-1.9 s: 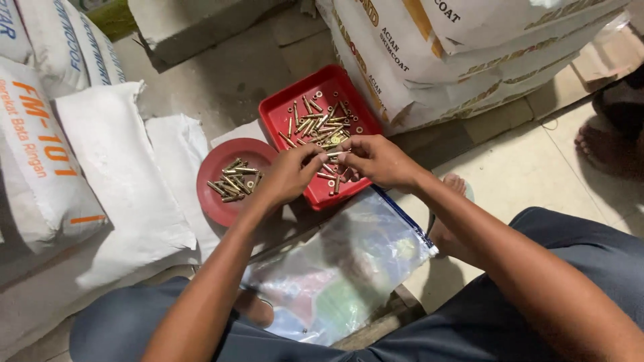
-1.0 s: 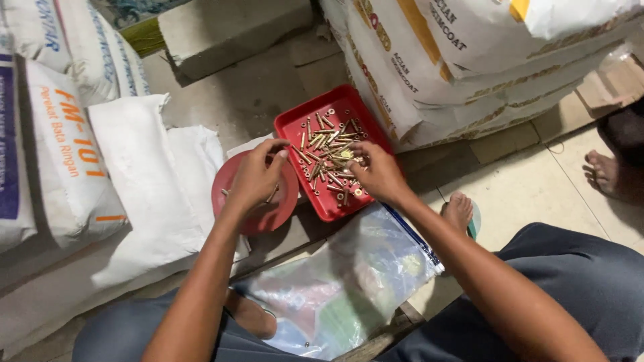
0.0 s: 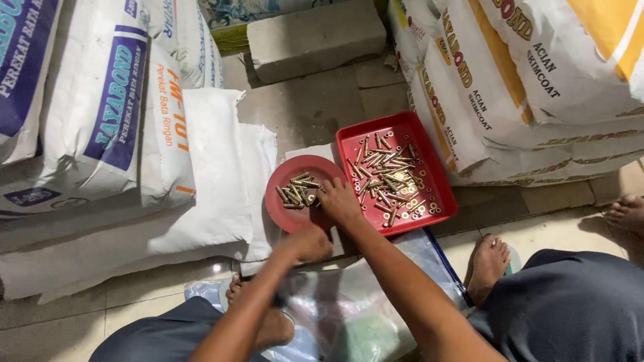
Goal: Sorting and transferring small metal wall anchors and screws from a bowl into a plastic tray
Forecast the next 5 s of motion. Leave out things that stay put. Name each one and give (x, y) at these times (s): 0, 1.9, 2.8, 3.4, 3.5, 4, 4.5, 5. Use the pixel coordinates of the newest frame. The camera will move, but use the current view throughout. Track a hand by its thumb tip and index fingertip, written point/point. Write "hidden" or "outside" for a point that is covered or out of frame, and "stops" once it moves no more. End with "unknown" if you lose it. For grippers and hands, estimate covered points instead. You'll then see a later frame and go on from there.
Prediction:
brass sleeve anchor bolt: hidden (351, 177) (394, 156) (402, 157) (404, 158) (401, 164) (394, 154) (393, 155)
left hand: (330, 251)/(323, 253) (351, 317)/(342, 317) (383, 152)/(385, 166) (387, 157)/(387, 172) (389, 159)/(389, 174) (389, 163)/(392, 178) (380, 162)/(386, 175) (381, 162)/(386, 174)
right hand: (324, 199)/(321, 195) (362, 180)/(363, 174) (404, 153)/(399, 157) (415, 161)/(412, 151) (419, 159)/(414, 153) (407, 165)/(402, 159) (406, 158)/(402, 151) (407, 159)/(402, 158)

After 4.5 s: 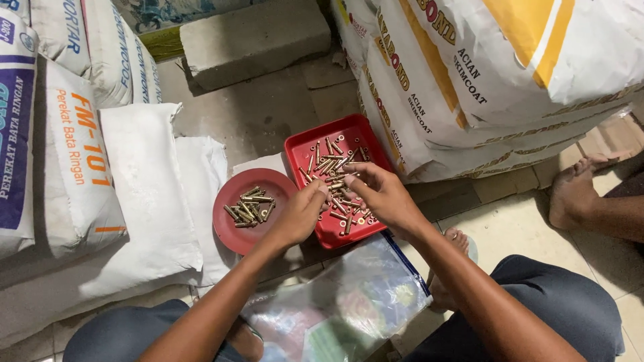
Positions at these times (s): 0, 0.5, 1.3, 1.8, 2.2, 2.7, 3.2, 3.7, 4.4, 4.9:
left hand: (322, 189)/(330, 202) (323, 190)/(329, 201) (326, 184)/(327, 199) (323, 178)/(322, 195) (326, 181)/(324, 198) (326, 187)/(324, 200) (326, 186)/(335, 201) (280, 201)/(283, 197) (264, 249)/(261, 241) (279, 216)/(288, 204)
right hand: (347, 185)/(343, 176) (349, 184)/(345, 183) (350, 177)/(345, 173) (350, 172)/(352, 153) (349, 188)/(344, 173) (347, 195)/(342, 180) (355, 193)/(353, 188) (353, 198)/(348, 176) (287, 226)/(282, 223) (299, 218)/(293, 207)

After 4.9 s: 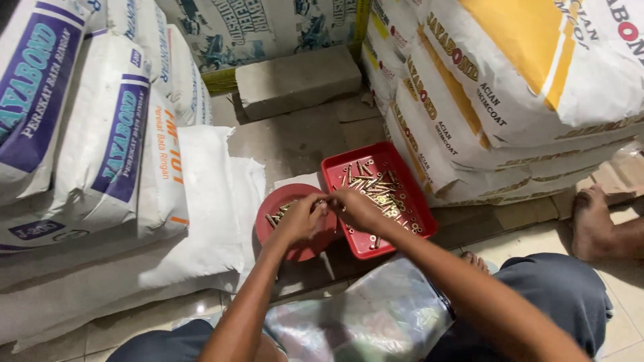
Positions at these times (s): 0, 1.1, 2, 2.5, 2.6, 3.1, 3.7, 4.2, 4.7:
brass sleeve anchor bolt: (323, 201) hidden (338, 185) (395, 178) (394, 184) (384, 177) stops
left hand: (320, 208)/(327, 200) (282, 230)/(281, 228) (329, 189)/(328, 186) (387, 184)/(388, 179) (385, 186)/(386, 185) (372, 174)/(372, 193) (367, 177)/(379, 190) (372, 169)/(378, 189) (373, 167)/(374, 190)
right hand: (334, 215)/(329, 205) (306, 223)/(304, 215) (363, 187)/(362, 184) (403, 172)/(404, 190) (402, 170)/(404, 193) (393, 179)/(388, 173) (396, 173)/(391, 180) (396, 174)/(390, 167) (396, 175)/(392, 167)

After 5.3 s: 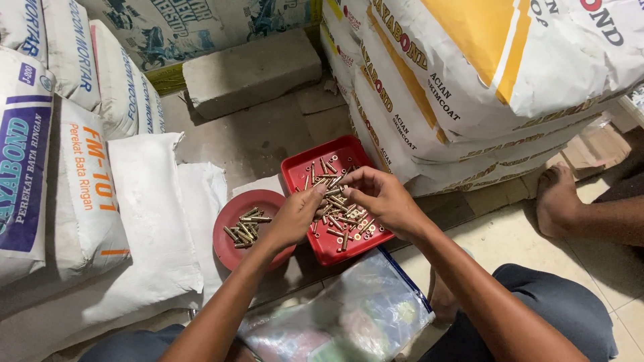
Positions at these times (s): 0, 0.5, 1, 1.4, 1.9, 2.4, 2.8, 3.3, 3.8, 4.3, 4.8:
brass sleeve anchor bolt: hidden hidden hidden hidden hidden hidden hidden (276, 216) (340, 186) (346, 199) (342, 199)
left hand: (320, 186)/(329, 208) (318, 180)/(322, 204) (315, 178)/(319, 203) (323, 185)/(327, 206) (301, 184)/(306, 171) (247, 236)/(250, 231) (249, 249)/(251, 241) (269, 221)/(272, 222) (328, 195)/(335, 192) (335, 205)/(342, 202) (329, 193)/(333, 216)
right hand: (347, 193)/(343, 184) (346, 184)/(344, 173) (345, 187)/(345, 173) (345, 197)/(341, 185) (337, 192)/(335, 174) (290, 257)/(294, 250) (276, 235)/(274, 231) (282, 223)/(288, 219) (349, 186)/(349, 195) (352, 195)/(361, 211) (351, 193)/(359, 214)

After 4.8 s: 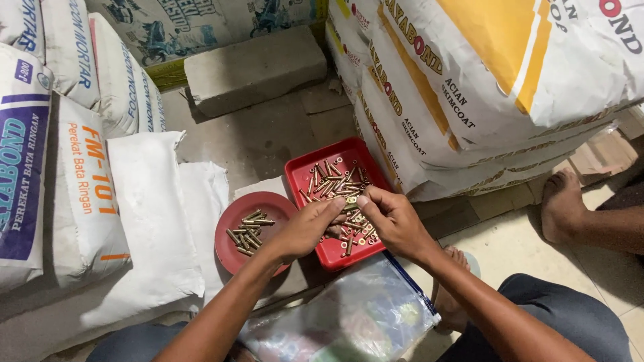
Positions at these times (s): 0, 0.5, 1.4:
right hand: (361, 199)/(369, 221) (368, 187)/(374, 221) (358, 197)/(353, 192)

